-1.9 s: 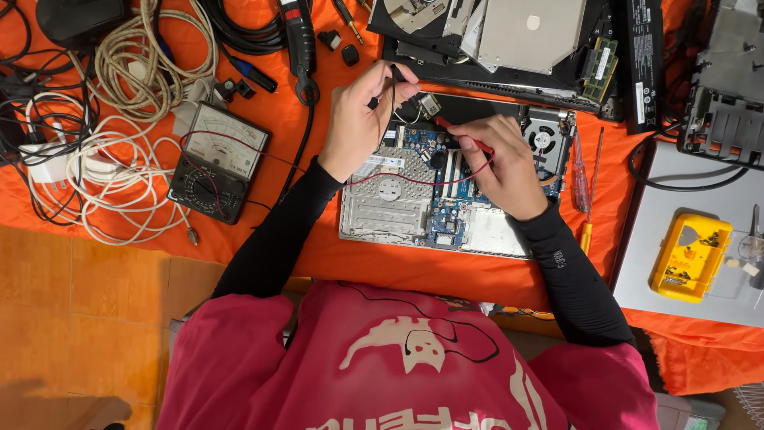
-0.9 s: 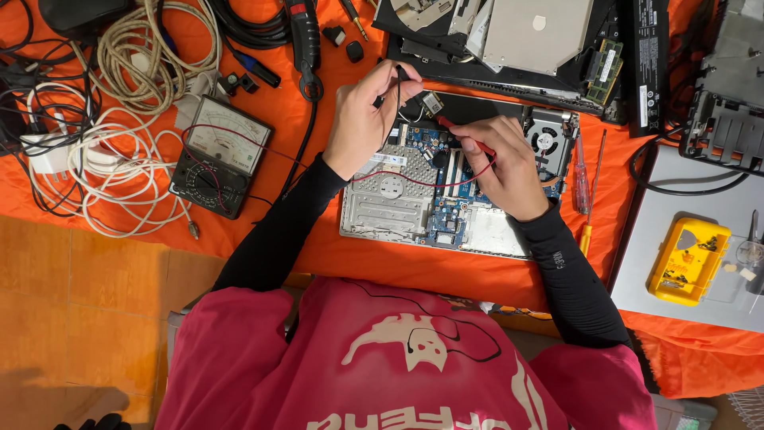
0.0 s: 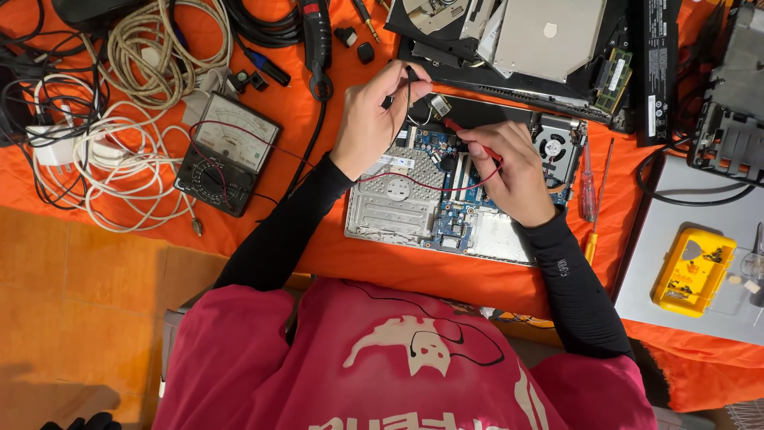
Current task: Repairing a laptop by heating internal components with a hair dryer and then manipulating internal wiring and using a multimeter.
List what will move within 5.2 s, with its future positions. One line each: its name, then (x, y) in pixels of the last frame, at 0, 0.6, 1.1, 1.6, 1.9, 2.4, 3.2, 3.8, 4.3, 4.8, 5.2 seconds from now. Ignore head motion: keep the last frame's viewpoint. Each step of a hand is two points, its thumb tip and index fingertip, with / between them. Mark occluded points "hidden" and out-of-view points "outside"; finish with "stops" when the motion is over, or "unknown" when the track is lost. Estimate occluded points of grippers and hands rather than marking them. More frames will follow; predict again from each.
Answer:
left hand: (418, 84)/(420, 80) (419, 84)/(425, 78) (422, 86)/(423, 82) (421, 88)/(421, 84) (421, 88)/(421, 84) (421, 89)/(421, 85) (425, 90)/(420, 87) (425, 90)/(420, 87) (423, 91)/(419, 87) (434, 84)/(430, 81) (443, 82)/(437, 79)

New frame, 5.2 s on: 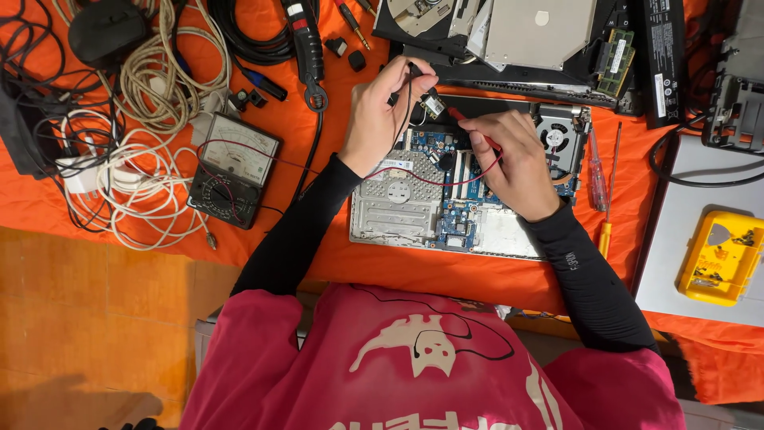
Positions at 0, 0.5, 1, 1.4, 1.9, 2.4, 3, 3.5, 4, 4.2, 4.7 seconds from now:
left hand: (431, 78)/(426, 76) (432, 78)/(427, 76) (432, 78)/(427, 75) (431, 79)/(426, 76) (431, 78)/(425, 73) (428, 73)/(423, 70) (420, 71)/(419, 64) (415, 70)/(415, 64) (418, 67)/(415, 64) (421, 66)/(416, 64) (424, 67)/(419, 64)

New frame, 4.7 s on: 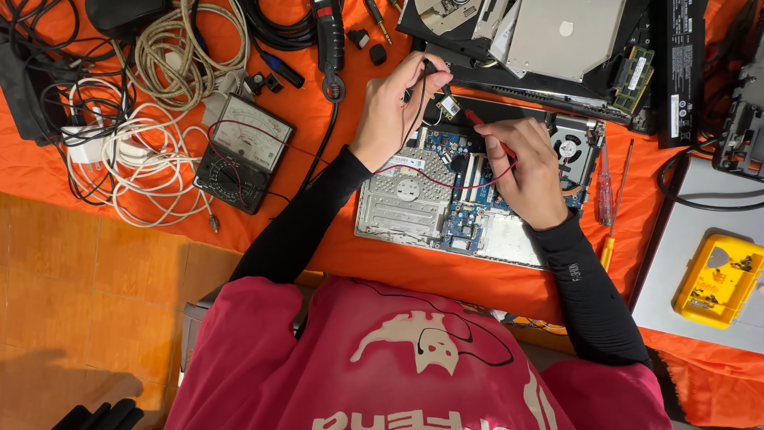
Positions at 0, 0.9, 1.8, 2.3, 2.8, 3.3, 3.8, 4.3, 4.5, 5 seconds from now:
red multimeter probe: (485, 129) (489, 120) (491, 115) (497, 112) (500, 108) (501, 113) (495, 117) stops
black multimeter probe: (432, 70) (439, 63) (436, 62) (437, 64) (444, 62) stops
left hand: (444, 75)/(439, 72) (450, 69)/(449, 66) (447, 67)/(445, 62) (448, 68)/(447, 62) (457, 68)/(457, 59) (459, 67)/(459, 61) (456, 69)/(455, 66) (456, 60)/(453, 58) (454, 64)/(453, 60) (456, 68)/(455, 64)
right hand: (489, 138)/(482, 131) (492, 137)/(489, 122) (494, 133)/(489, 116) (497, 131)/(492, 113) (502, 126)/(498, 109) (502, 129)/(498, 113) (499, 137)/(495, 118) stops

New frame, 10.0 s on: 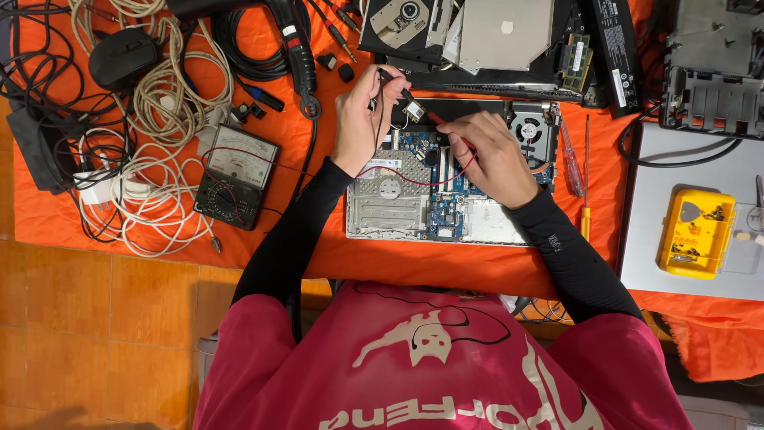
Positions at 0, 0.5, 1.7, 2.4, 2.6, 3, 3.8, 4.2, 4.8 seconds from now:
red multimeter probe: (446, 129) (450, 128) (452, 131) (445, 138) (444, 139) (446, 139) (445, 136) (475, 139) (393, 183)
black multimeter probe: (393, 81) (393, 79) (393, 80) (392, 80) (388, 78) (390, 79) (389, 81) (376, 84) (386, 93)
left hand: (402, 81)/(399, 78) (399, 78)/(396, 75) (402, 82)/(400, 86) (402, 83)/(400, 85) (398, 82)/(397, 83) (399, 82)/(398, 84) (396, 82)/(397, 82) (382, 81)/(386, 82) (395, 95)/(393, 96)
right hand: (453, 139)/(446, 129) (453, 139)/(447, 129) (456, 139)/(450, 131) (449, 150)/(441, 139) (449, 151)/(442, 140) (450, 151)/(441, 140) (451, 150)/(444, 139) (468, 157)/(467, 143) (400, 209)/(385, 189)

